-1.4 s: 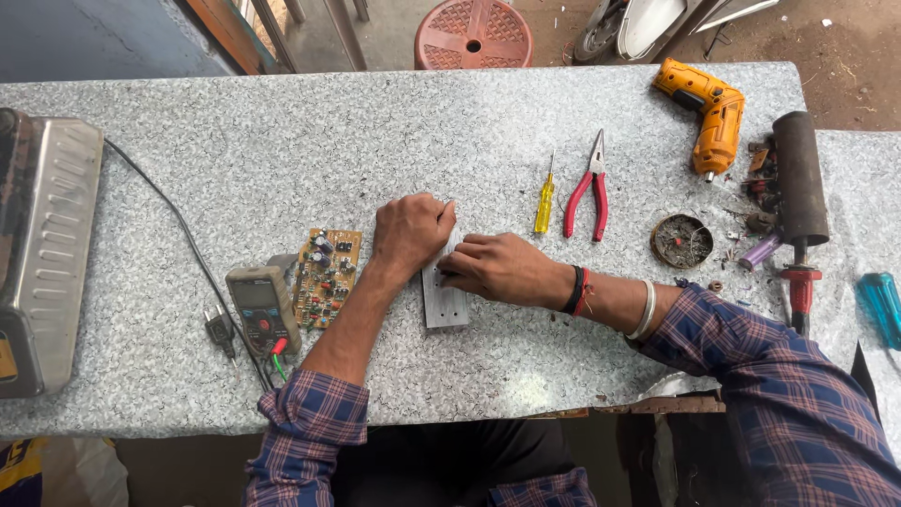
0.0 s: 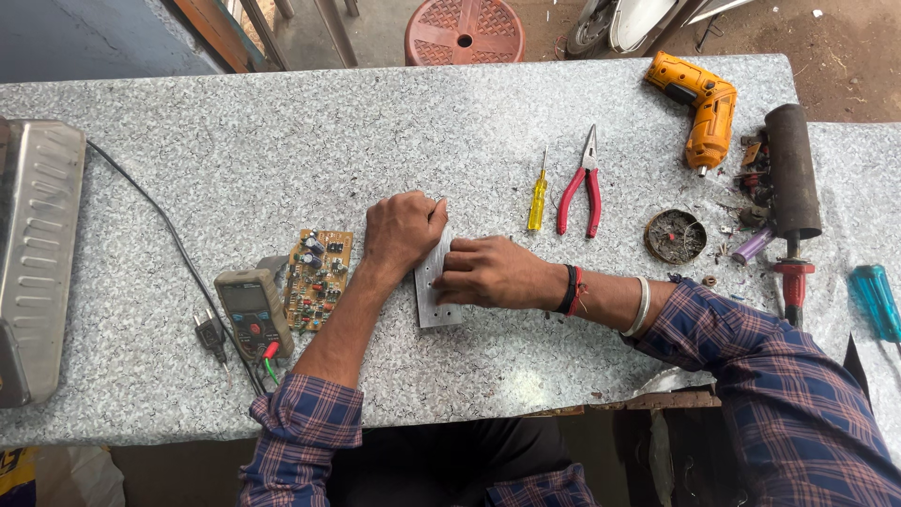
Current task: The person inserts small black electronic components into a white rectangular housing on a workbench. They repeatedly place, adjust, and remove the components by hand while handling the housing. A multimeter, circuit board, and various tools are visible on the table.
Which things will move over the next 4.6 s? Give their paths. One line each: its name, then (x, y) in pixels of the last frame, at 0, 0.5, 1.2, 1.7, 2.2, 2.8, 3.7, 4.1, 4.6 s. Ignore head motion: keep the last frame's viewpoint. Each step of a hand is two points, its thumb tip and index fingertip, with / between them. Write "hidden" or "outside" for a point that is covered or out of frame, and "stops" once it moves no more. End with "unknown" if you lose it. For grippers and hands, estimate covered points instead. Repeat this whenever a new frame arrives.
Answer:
small black component: (438, 292) (437, 287) hidden hidden hidden hidden (440, 276) stops
right hand: (444, 307)/(440, 288) (439, 301)/(440, 280) (440, 294)/(446, 277) (443, 286)/(445, 270) (442, 304)/(450, 288) (444, 294)/(453, 277) (438, 290)/(446, 267) stops

